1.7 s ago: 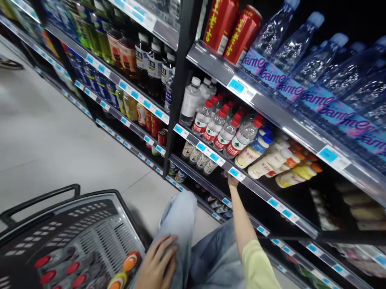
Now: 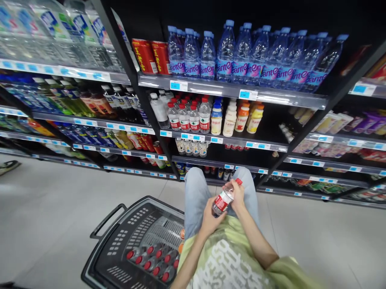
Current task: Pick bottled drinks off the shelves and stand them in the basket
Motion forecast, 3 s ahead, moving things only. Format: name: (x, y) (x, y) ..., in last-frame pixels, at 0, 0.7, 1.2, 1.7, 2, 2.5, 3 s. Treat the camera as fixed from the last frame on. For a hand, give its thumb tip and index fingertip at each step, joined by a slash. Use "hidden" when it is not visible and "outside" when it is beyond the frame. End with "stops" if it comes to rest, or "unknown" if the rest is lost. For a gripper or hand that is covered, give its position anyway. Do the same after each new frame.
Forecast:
red-capped water bottle: (225, 198) (225, 201) (222, 199) (217, 201) (185, 221) (146, 241) (140, 252)
left hand: (226, 211)/(219, 197) (215, 207)/(223, 213) (221, 210)/(216, 201) (204, 206)/(208, 202) (192, 220)/(189, 212) (151, 238)/(150, 237) (143, 248)/(143, 246)
right hand: (231, 179)/(230, 184) (229, 183)/(230, 188) (226, 183)/(227, 186) (214, 187)/(216, 187) (179, 226)/(181, 204) (185, 226)/(178, 226) (187, 224)/(180, 226)

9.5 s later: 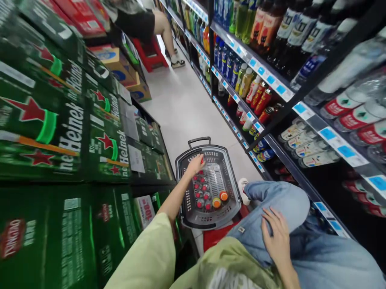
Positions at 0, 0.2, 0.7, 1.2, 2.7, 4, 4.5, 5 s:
left hand: (204, 162)/(204, 161) (199, 165)/(200, 161) (200, 170)/(202, 167) (203, 169)/(202, 167) (202, 174)/(203, 174) (272, 219)/(269, 218) unknown
right hand: (263, 222)/(261, 217) (263, 221)/(260, 216) (267, 219)/(264, 217) (266, 212)/(261, 211) (263, 214)/(259, 210) (382, 223)/outside unknown

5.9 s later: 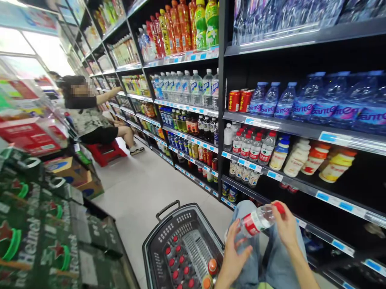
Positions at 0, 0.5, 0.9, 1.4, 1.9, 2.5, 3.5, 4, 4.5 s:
red-capped water bottle: (258, 220) (247, 235) (249, 239) (236, 237) (239, 236) (227, 240) (194, 242) (187, 229) (188, 230)
left hand: (248, 248)/(239, 223) (229, 238)/(250, 256) (228, 240)/(230, 237) (232, 259)/(234, 248) (241, 256)/(226, 238) (218, 247)/(214, 236) (200, 239)/(199, 241) (195, 227)/(193, 228) (194, 226)/(192, 225)
right hand: (272, 207)/(272, 205) (255, 214)/(251, 215) (256, 214)/(255, 215) (236, 217)/(234, 218) (243, 211)/(241, 219) (219, 247)/(226, 221) (243, 248)/(236, 245) (242, 242)/(237, 239) (241, 240)/(236, 237)

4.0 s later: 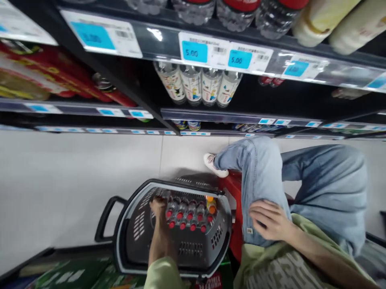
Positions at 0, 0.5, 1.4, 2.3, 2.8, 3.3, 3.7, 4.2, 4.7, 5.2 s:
clear bottle with white cartoon label: (228, 87) (228, 87) (228, 87) (230, 90) (249, 118) (356, 242) (285, 268) (290, 257) (255, 238) (249, 238)
left hand: (168, 195)/(166, 198) (165, 196)/(162, 195) (235, 214)/(240, 199) (249, 79)/(242, 77) (266, 105)/(264, 105) outside outside outside outside (272, 288)/(258, 287)
right hand: (254, 216)/(247, 219) (253, 215)/(246, 217) (243, 223)/(240, 226) (312, 176)/(303, 174) (300, 172)/(294, 168) unknown

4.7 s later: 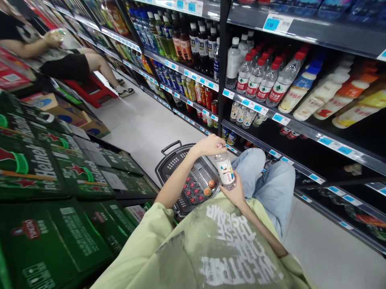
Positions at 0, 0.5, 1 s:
left hand: (225, 148)/(221, 153) (223, 154)/(220, 154) (219, 155)/(217, 155)

